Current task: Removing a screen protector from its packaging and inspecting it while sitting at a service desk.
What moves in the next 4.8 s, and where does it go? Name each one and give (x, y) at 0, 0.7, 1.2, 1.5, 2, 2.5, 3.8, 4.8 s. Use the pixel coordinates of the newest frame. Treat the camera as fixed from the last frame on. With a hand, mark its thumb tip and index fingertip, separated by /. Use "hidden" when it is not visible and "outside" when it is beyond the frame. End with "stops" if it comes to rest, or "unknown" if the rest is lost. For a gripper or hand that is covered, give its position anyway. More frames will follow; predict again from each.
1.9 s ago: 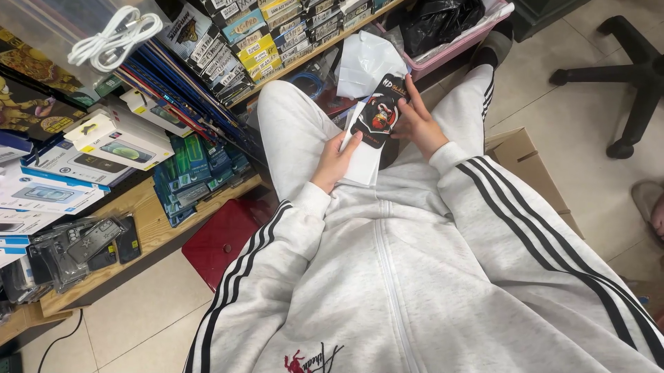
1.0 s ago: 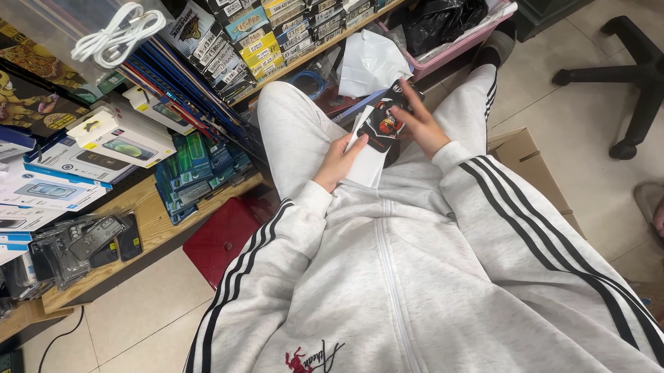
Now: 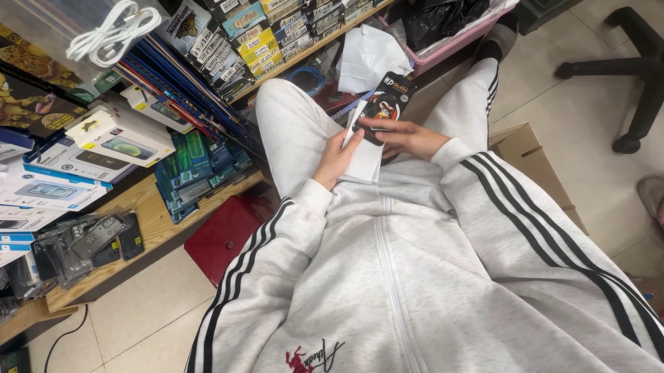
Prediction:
black HD Glass screen protector with red graphic: (385, 108) (374, 98) (383, 111) (385, 106) (386, 112) (395, 105) (408, 89) (385, 102)
right hand: (375, 133)/(361, 115) (377, 137)/(363, 136) (381, 118)/(385, 84) (371, 140)/(356, 122) (391, 104)/(393, 106) (400, 96)/(398, 106) (415, 88)/(416, 94) (383, 119)/(391, 84)

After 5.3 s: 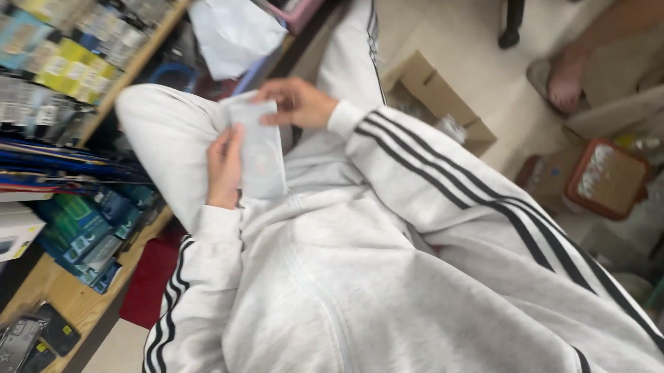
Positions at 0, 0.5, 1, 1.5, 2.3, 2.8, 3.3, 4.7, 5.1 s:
black screen protector with gold logo: hidden hidden hidden hidden hidden hidden hidden (257, 98) (240, 101)
white translucent sleeve: (259, 147) (458, 77) (440, 142) (436, 141) hidden hidden hidden hidden hidden
left hand: (235, 125)/(244, 126) (235, 126)/(260, 131) (242, 125)/(263, 127) (240, 140)/(251, 127) (253, 138)/(234, 111) (253, 135)/(256, 129) (254, 137)/(258, 134) (236, 126)/(246, 122) (230, 126)/(236, 120)
right hand: (260, 118)/(252, 101) (472, 78)/(486, 75) (446, 149)/(448, 142) (456, 128)/(458, 120) (263, 94)/(263, 86) (267, 77)/(265, 87) (267, 79)/(269, 87) (267, 74)/(273, 56) (245, 105)/(230, 94)

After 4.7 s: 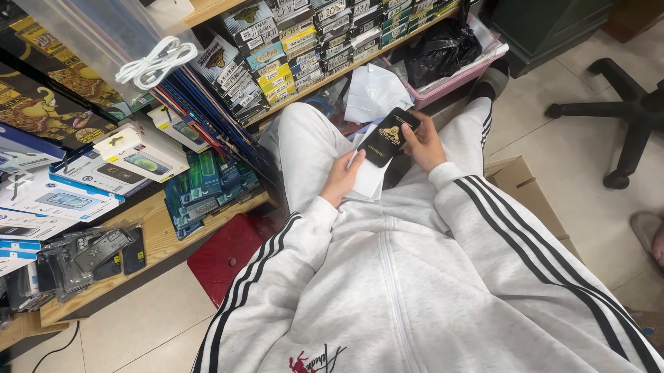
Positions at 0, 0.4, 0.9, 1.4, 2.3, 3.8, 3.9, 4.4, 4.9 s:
left hand: (368, 149)/(372, 150) (362, 148)/(365, 146) (365, 148)/(368, 147) (363, 150)/(368, 149) (364, 151)/(366, 150) (361, 150)/(363, 147) (359, 149)/(360, 147) (357, 148)/(358, 146) (363, 152)/(366, 150)
right hand: (404, 124)/(412, 114) (387, 136)/(376, 126) (408, 116)/(403, 104) (386, 136)/(372, 131) (394, 128)/(393, 112) (390, 134)/(389, 116) (381, 147)/(371, 134) (379, 159)/(367, 166) (397, 130)/(402, 110)

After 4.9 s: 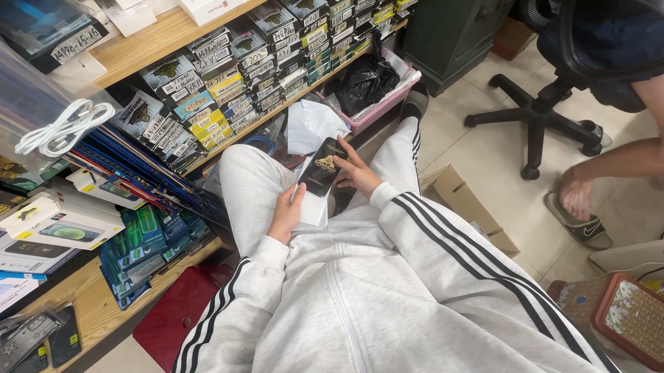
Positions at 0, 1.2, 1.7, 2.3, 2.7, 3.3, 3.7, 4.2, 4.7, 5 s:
right hand: (333, 157)/(336, 138) (317, 194)/(304, 175) (330, 159)/(332, 140) (321, 176)/(310, 165) (330, 161)/(335, 140) (324, 169)/(316, 157) (326, 167)/(326, 147) (322, 176)/(311, 179) (332, 159)/(327, 145) (320, 190)/(308, 188)

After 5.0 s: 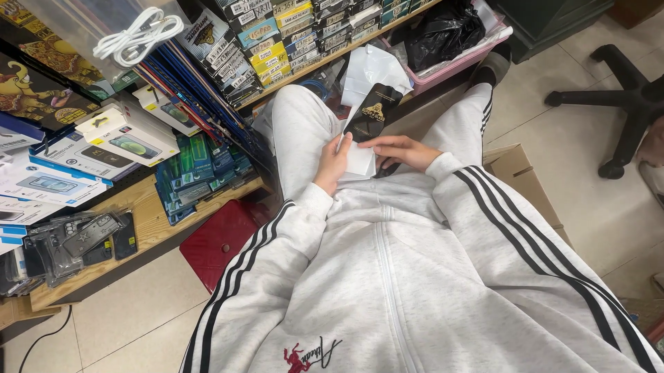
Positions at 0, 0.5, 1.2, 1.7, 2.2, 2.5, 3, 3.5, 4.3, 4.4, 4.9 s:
black screen protector with gold logo: (372, 114) (379, 120) (383, 124) (387, 123) (387, 129) (388, 125) (386, 124) (390, 125) (410, 109) (413, 100) (390, 117)
left hand: (353, 133)/(356, 130) (359, 134)/(362, 132) (361, 138)/(365, 137) (360, 141)/(365, 141) (364, 142)/(368, 141) (360, 143)/(365, 144) (363, 139)/(367, 139) (362, 137)/(365, 137) (364, 142)/(364, 145) (368, 141)/(368, 145) (362, 140)/(366, 145)
right hand: (374, 149)/(361, 145) (395, 114)/(396, 96) (385, 122)/(381, 106) (371, 153)/(359, 129) (393, 118)/(400, 94) (370, 155)/(358, 132) (402, 110)/(420, 91) (394, 116)/(394, 119) (419, 100)/(424, 109) (423, 99)/(426, 109) (397, 113)/(394, 116)

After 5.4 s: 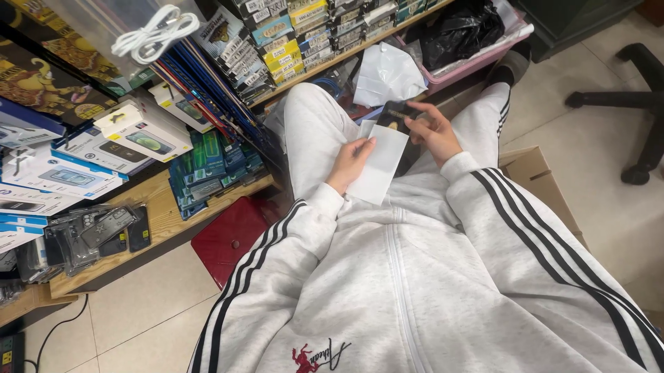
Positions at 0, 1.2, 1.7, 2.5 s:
white translucent sleeve: (378, 165) (568, 208) (522, 238) (527, 234)
left hand: (379, 139)/(378, 142) (368, 143)/(384, 151) (371, 141)/(385, 147) (362, 145)/(379, 152)
right hand: (406, 123)/(408, 106) (594, 216)/(601, 221) (537, 246)/(542, 241) (515, 246)/(530, 244)

